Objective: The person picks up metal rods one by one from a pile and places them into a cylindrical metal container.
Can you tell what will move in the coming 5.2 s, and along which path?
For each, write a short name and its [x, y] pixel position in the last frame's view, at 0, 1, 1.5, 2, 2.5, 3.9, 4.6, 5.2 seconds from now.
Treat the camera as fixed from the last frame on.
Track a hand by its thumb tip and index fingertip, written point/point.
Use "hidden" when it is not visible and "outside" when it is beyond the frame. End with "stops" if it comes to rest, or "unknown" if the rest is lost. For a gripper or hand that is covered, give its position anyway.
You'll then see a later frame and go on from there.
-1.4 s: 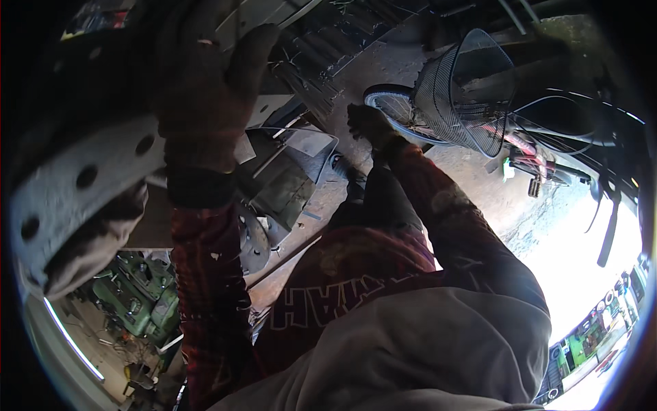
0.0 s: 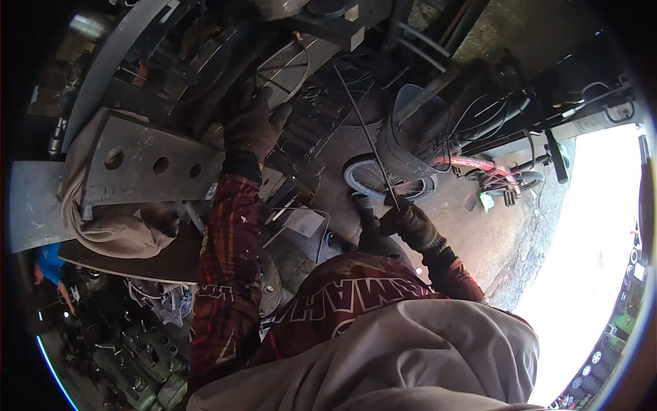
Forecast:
thin metal rod: [366, 135] [357, 77] [348, 73] [322, 92] [334, 79] [316, 82] [315, 69] [315, 64]
left hand: [286, 105]/[265, 88] [259, 82]/[250, 82] [260, 79]/[252, 81] [267, 76]/[255, 79] [263, 78]/[253, 79] [267, 83]/[258, 82] [266, 85]/[257, 81] [259, 85]/[252, 80]
right hand: [407, 207]/[387, 204] [386, 102]/[372, 85] [388, 128]/[367, 105] [315, 115]/[303, 117] [334, 112]/[326, 99] [300, 87]/[289, 91] [304, 72]/[296, 78] [297, 86]/[298, 77]

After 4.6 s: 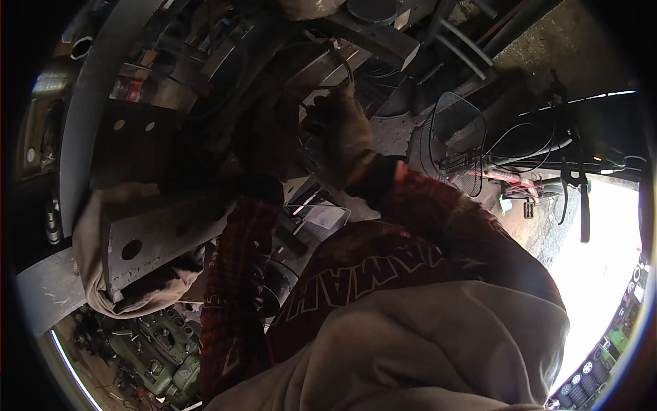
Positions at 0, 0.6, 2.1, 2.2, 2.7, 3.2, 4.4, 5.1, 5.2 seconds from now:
thin metal rod: [351, 82] [349, 73] [344, 113] [343, 117] [383, 107] [380, 102] [352, 84] [348, 82] [348, 80]
left hand: [292, 100]/[280, 91] [284, 99]/[275, 91] [360, 138]/[351, 124] [345, 157]/[338, 143] [389, 153]/[376, 119] [384, 160]/[376, 132] [337, 154]/[349, 129] [343, 130]/[342, 115] [347, 128]/[345, 117]
right hand: [338, 88]/[327, 90] [329, 100]/[330, 88] [334, 181]/[336, 157] [343, 199]/[342, 167] [380, 124]/[374, 127] [383, 121]/[373, 111] [354, 62]/[321, 73] [354, 45]/[320, 66] [356, 52]/[326, 68]

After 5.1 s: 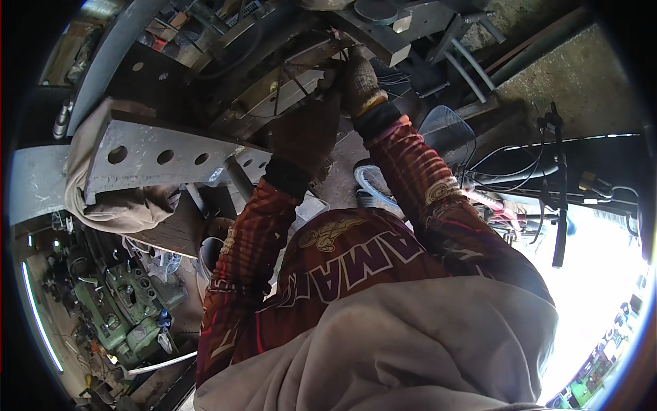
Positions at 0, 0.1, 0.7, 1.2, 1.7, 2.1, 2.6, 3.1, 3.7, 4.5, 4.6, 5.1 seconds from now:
thin metal rod: [342, 72] [343, 71] [340, 77] [341, 78] [338, 76] [343, 72] [338, 75] [343, 78] [364, 84] [365, 87] [355, 87] [360, 88]
left hand: [328, 113]/[330, 100] [332, 112]/[332, 102] [316, 111]/[326, 87] [333, 102]/[328, 86] [328, 99]/[321, 97] [334, 95]/[329, 93] [332, 92]/[318, 98] [306, 123]/[301, 115] [335, 139]/[336, 134] [341, 142]/[337, 122] [321, 135]/[320, 121] [340, 134]/[339, 127]
right hand: [356, 40]/[321, 54] [357, 47]/[327, 58] [341, 64]/[326, 65] [347, 63]/[330, 64] [340, 66]/[327, 66] [338, 67]/[327, 63] [326, 78]/[323, 71] [330, 92]/[329, 84] [357, 94]/[351, 77] [355, 91]/[350, 92] [343, 90]/[340, 92] [356, 103]/[350, 83]

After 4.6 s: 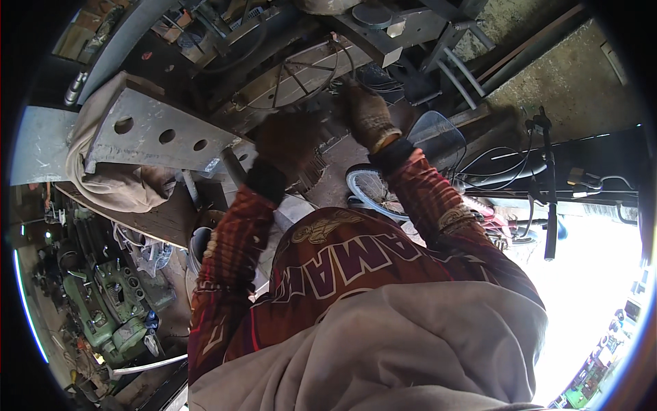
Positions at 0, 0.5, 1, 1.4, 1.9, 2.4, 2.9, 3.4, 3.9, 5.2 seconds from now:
thin metal rod: [349, 87] [354, 88] [307, 123] [181, 247] [192, 230] hidden hidden hidden hidden hidden
thin metal rod: hidden hidden hidden hidden hidden hidden hidden [329, 150] [329, 162] [376, 84]
left hand: [316, 131]/[316, 118] [333, 130]/[333, 124] [308, 165]/[309, 154] [197, 277]/[191, 265] [202, 270]/[203, 269] [203, 263]/[205, 264] [239, 194]/[223, 173] [283, 105]/[275, 80] [280, 108]/[268, 82] [283, 68]/[272, 64]
right hand: [338, 90]/[335, 93] [350, 102]/[345, 84] [325, 128]/[323, 115] [245, 201]/[247, 200] [271, 211]/[276, 208] [294, 213]/[297, 214] [329, 188]/[327, 197] [330, 157]/[331, 152] [331, 170]/[330, 176] [403, 137]/[392, 106]

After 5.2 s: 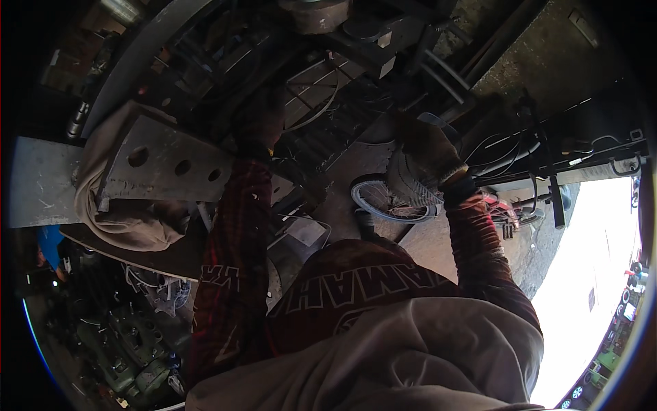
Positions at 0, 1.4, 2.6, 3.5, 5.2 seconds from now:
thin metal rod: [376, 95] [349, 105] [343, 92] [340, 94] hidden
left hand: [285, 89]/[273, 87] [293, 92]/[279, 84] [284, 92]/[273, 85] [284, 92]/[276, 87] [270, 166]/[268, 151]
right hand: [408, 142]/[394, 114] [333, 138]/[332, 126] [322, 116]/[322, 104] [319, 107]/[315, 103] [375, 166]/[357, 161]

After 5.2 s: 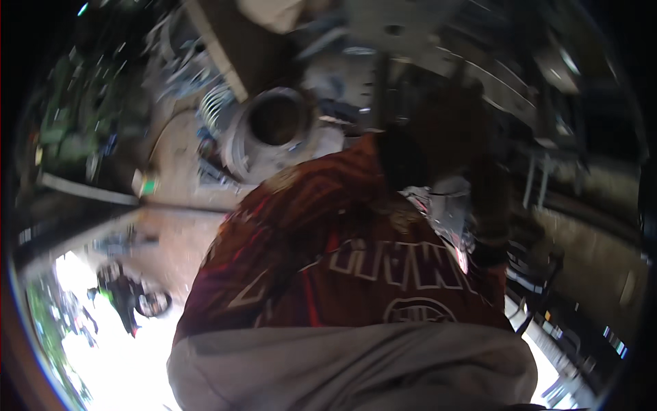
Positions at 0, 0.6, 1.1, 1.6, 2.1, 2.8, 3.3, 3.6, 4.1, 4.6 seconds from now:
thin metal rod: hidden [520, 138] [518, 133] [518, 127] [510, 109] stops
left hand: [450, 88]/[465, 80] [491, 169]/[504, 143] [494, 164]/[502, 142] [487, 156]/[492, 149] [467, 116]/[481, 114] [487, 116]/[493, 112] [494, 120]/[503, 108] [489, 114]/[501, 101] [498, 121]/[510, 101] [479, 119]/[483, 110]
right hand: [475, 176]/[473, 159] [506, 142]/[502, 137] [500, 145]/[503, 136] [522, 124]/[506, 107] [526, 107]/[503, 86] [525, 99]/[507, 87] [509, 103]/[497, 89] [506, 104]/[499, 90] [506, 102]/[502, 91] [491, 106]/[493, 100]

